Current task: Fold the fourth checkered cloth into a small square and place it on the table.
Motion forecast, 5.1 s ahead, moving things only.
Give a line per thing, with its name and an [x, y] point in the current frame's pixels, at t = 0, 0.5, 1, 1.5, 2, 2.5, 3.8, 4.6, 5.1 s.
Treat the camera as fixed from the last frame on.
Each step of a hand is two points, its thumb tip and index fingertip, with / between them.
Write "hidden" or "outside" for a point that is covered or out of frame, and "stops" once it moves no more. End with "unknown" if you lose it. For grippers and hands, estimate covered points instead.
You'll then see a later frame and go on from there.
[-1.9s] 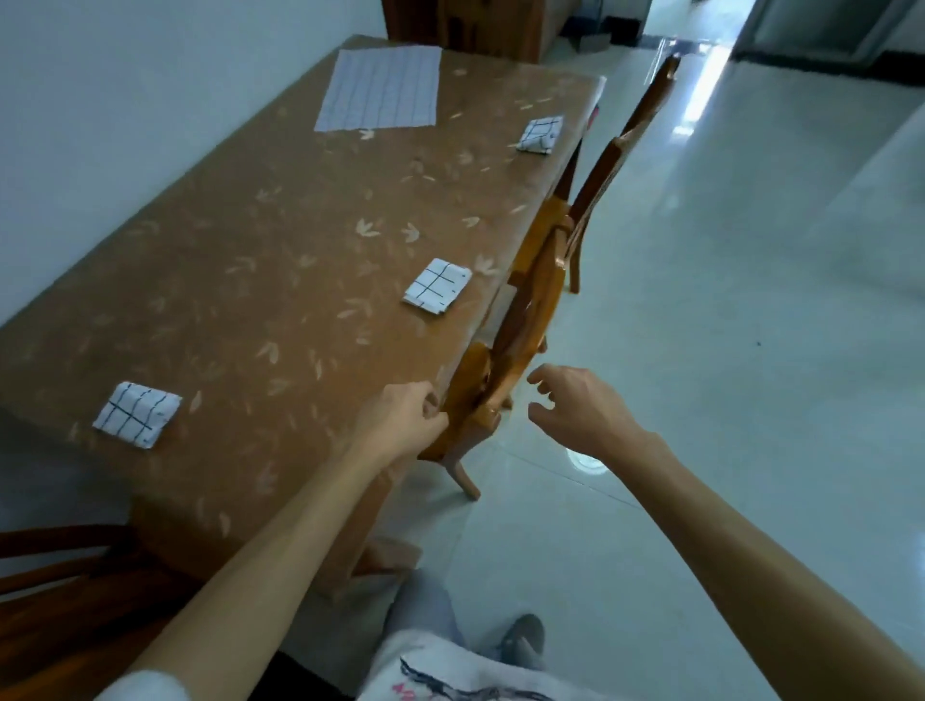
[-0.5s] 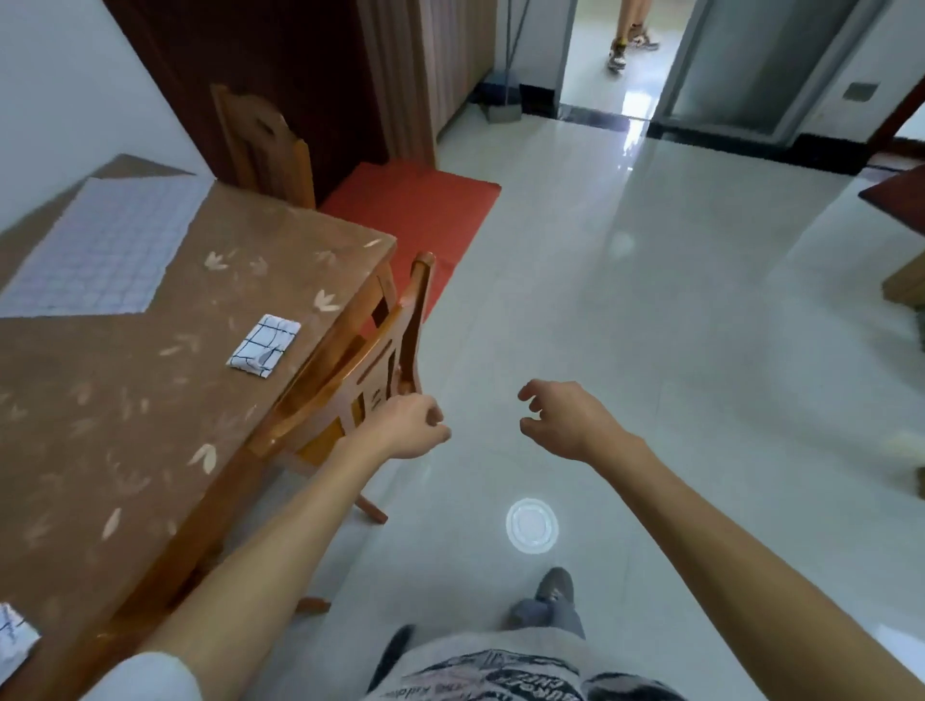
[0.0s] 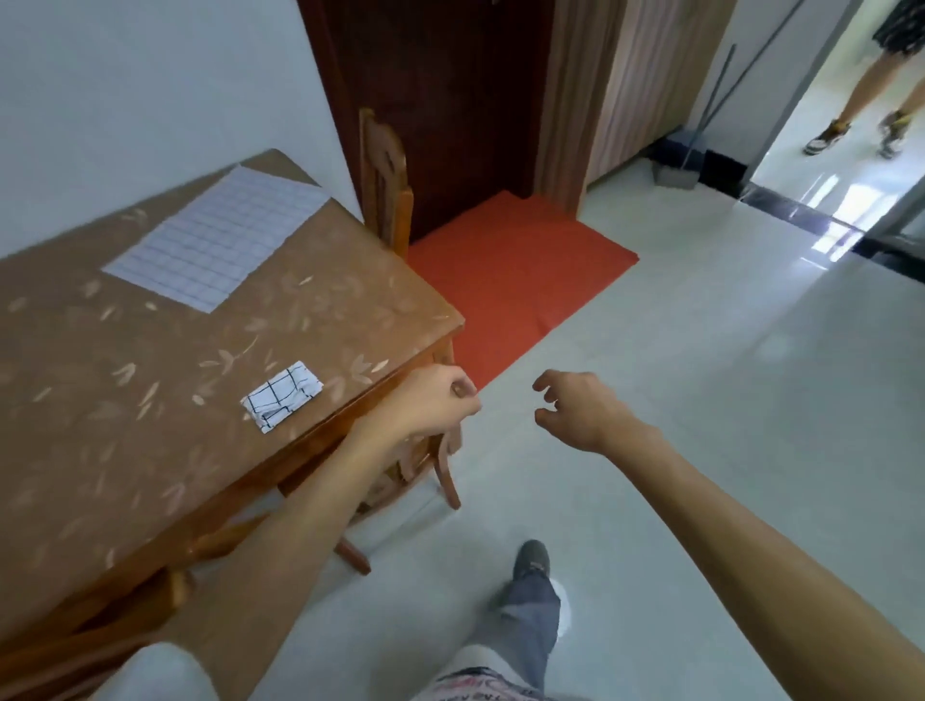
white checkered cloth: [220, 236] [220, 236] [220, 236] [220, 236] [229, 239] [239, 253] [278, 260] [293, 273] [303, 273]
left hand: [481, 396]/[479, 393] [388, 305]/[394, 309] [358, 230]/[371, 233] [324, 216]/[328, 221] [317, 185]/[302, 186] [335, 197]/[331, 199] [298, 194]/[307, 203] [245, 234]/[256, 245] [222, 258]/[185, 278]
right hand: [543, 407]/[539, 383] [454, 264]/[452, 261] [411, 179]/[404, 185] [348, 166]/[347, 174] [328, 164]/[312, 172] [321, 164]/[298, 170] [324, 180]/[293, 183] [312, 181]/[294, 178] [308, 179]/[308, 173]

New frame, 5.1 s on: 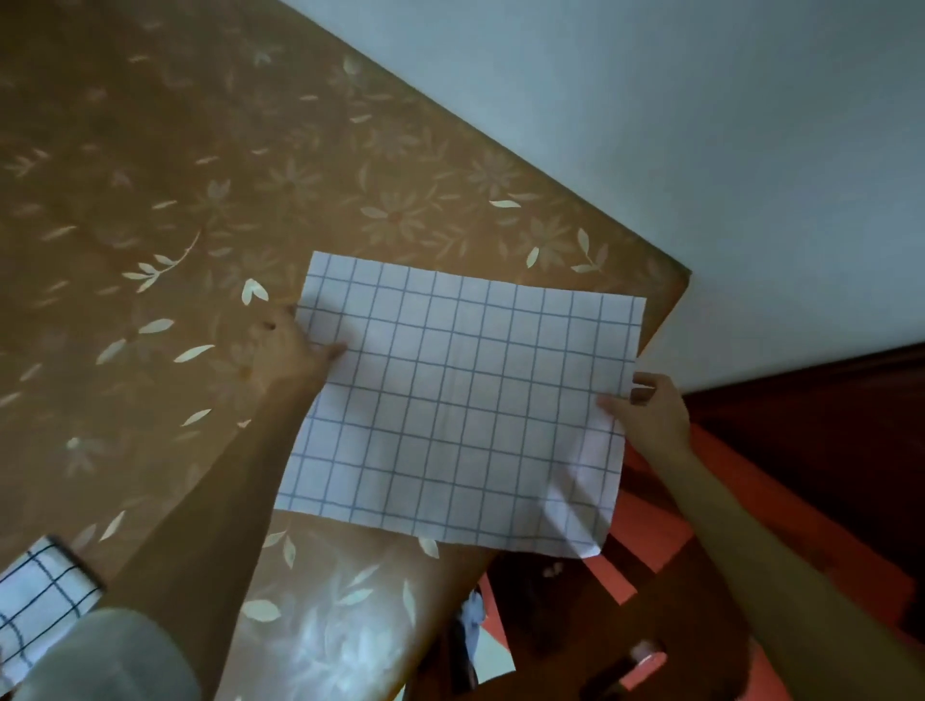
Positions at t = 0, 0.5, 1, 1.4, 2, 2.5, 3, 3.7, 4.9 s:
white checkered cloth: [460, 405] [447, 414] [419, 421] [428, 418] [393, 395] [390, 424] [398, 414] [404, 409] [446, 419]
left hand: [345, 345]/[283, 314] [310, 371]/[289, 380] [262, 409]/[268, 371] [254, 399]/[264, 388] [211, 346]/[202, 327] [176, 424]/[219, 418] [430, 397]/[419, 352] [416, 403]/[401, 349] [443, 330]/[437, 331]
right hand: [602, 397]/[631, 379] [614, 387]/[615, 386] [627, 392]/[599, 388] [614, 397]/[602, 378] [567, 367]/[566, 337] [606, 420]/[564, 398] [461, 370]/[462, 326] [507, 371]/[526, 322] [541, 374]/[537, 360]

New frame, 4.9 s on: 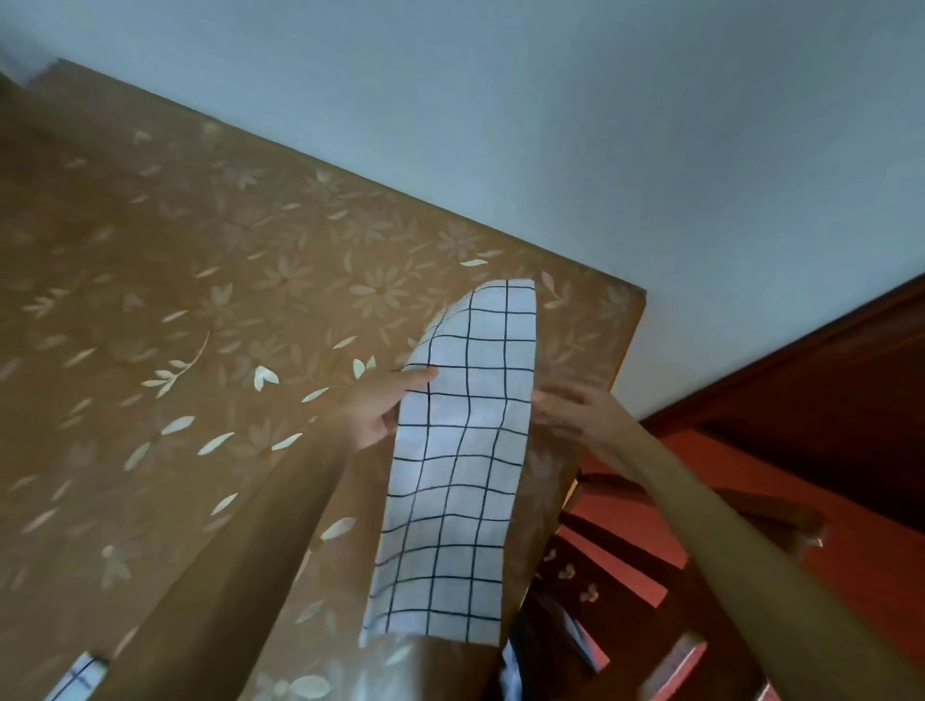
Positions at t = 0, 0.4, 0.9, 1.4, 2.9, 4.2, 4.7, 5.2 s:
white checkered cloth: [458, 455] [461, 475] [472, 474] [453, 495] [464, 473] [461, 502] [453, 514] [461, 454]
left hand: [442, 377]/[436, 381] [404, 424]/[407, 399] [379, 432]/[398, 431] [369, 436]/[390, 429] [402, 439]/[410, 437] [416, 508]/[414, 488] [398, 469]/[382, 478] [412, 476]/[405, 440]
right hand: [533, 399]/[528, 389] [494, 405]/[486, 392] [517, 395]/[503, 395] [491, 434]/[506, 415] [526, 474]/[562, 495] [527, 480]/[528, 485] [499, 480]/[489, 396] [488, 441]/[479, 422]

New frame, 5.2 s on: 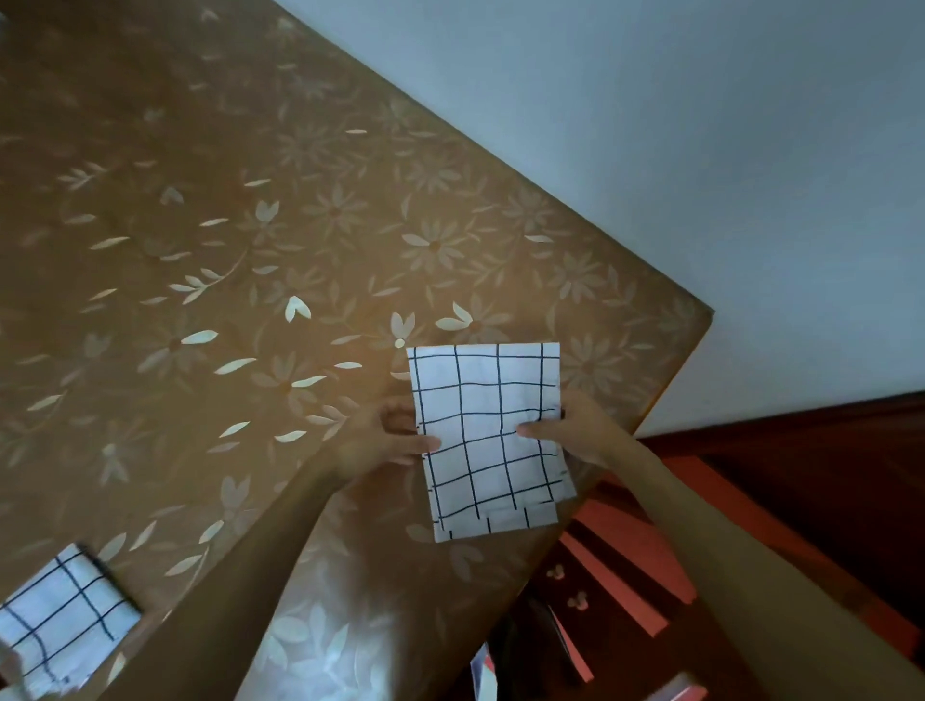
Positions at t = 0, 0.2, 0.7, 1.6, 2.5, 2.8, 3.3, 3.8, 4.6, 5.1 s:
white checkered cloth: [488, 438] [490, 430] [500, 468] [495, 471] [524, 462] [525, 471] [527, 499] [529, 459] [524, 459] [534, 474]
left hand: [437, 449]/[433, 409] [442, 434]/[442, 409] [424, 423]/[446, 422] [463, 452]/[462, 427] [501, 461]/[506, 443] [492, 471]/[499, 462] [480, 467]/[491, 480] [494, 460]/[499, 437] [522, 504]/[497, 445] [526, 523]/[514, 493]
right hand: [519, 431]/[513, 409] [531, 421]/[524, 402] [570, 427]/[546, 433] [525, 468]/[547, 408] [555, 472]/[548, 454] [564, 478]/[551, 463] [583, 470]/[560, 473] [567, 458]/[563, 426] [534, 453]/[540, 404] [553, 480]/[537, 443]

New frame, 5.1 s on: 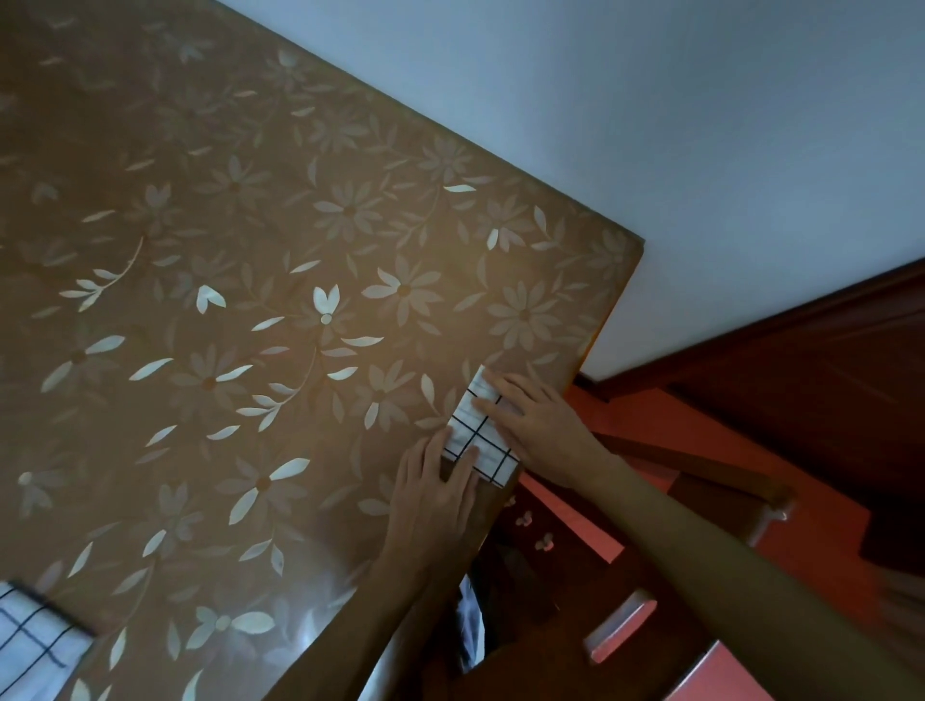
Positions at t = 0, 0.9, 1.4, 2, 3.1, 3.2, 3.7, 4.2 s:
left hand: [477, 478]/[464, 452] [503, 501]/[471, 444] [384, 567]/[368, 522] outside outside outside outside outside
right hand: [502, 432]/[482, 399] [508, 423]/[513, 369] [440, 517]/[435, 487] outside outside/[18, 661] outside/[27, 647] [12, 698]/[23, 636] outside

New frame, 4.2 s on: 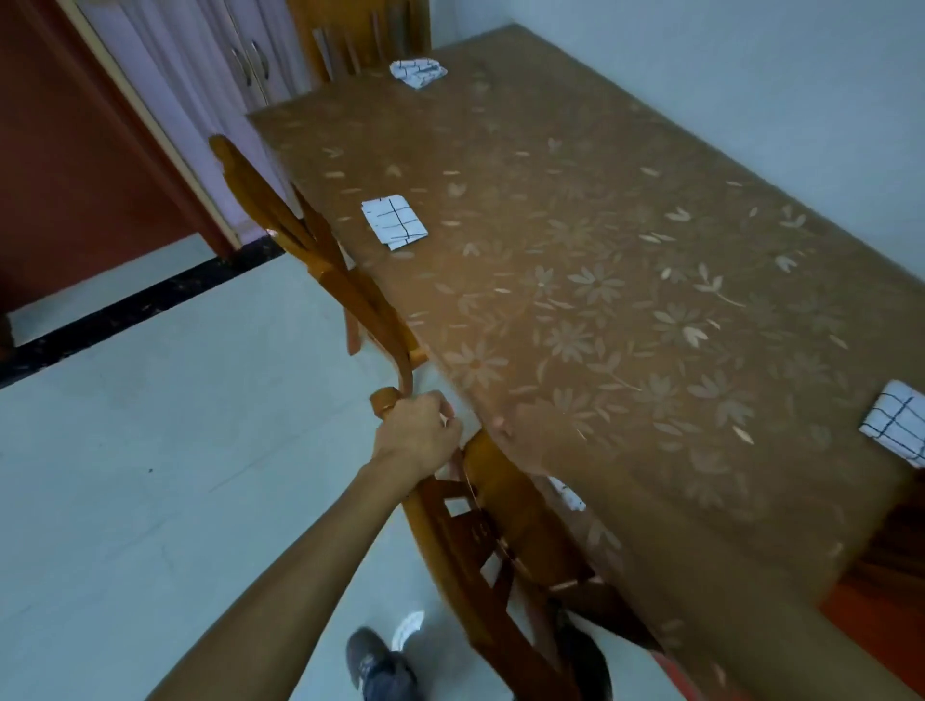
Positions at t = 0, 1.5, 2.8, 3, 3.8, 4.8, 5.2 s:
left hand: [453, 412]/[448, 414] [368, 224]/[376, 219] [296, 88]/[303, 96] [306, 61]/[313, 69] [403, 65]/[414, 52] [390, 67]/[397, 69] [400, 69]/[415, 64]
right hand: [502, 417]/[508, 428] [357, 210]/[388, 226] [328, 122]/[336, 131] [333, 84]/[342, 92] [411, 69]/[429, 76] [394, 78]/[402, 83] [405, 74]/[420, 78]

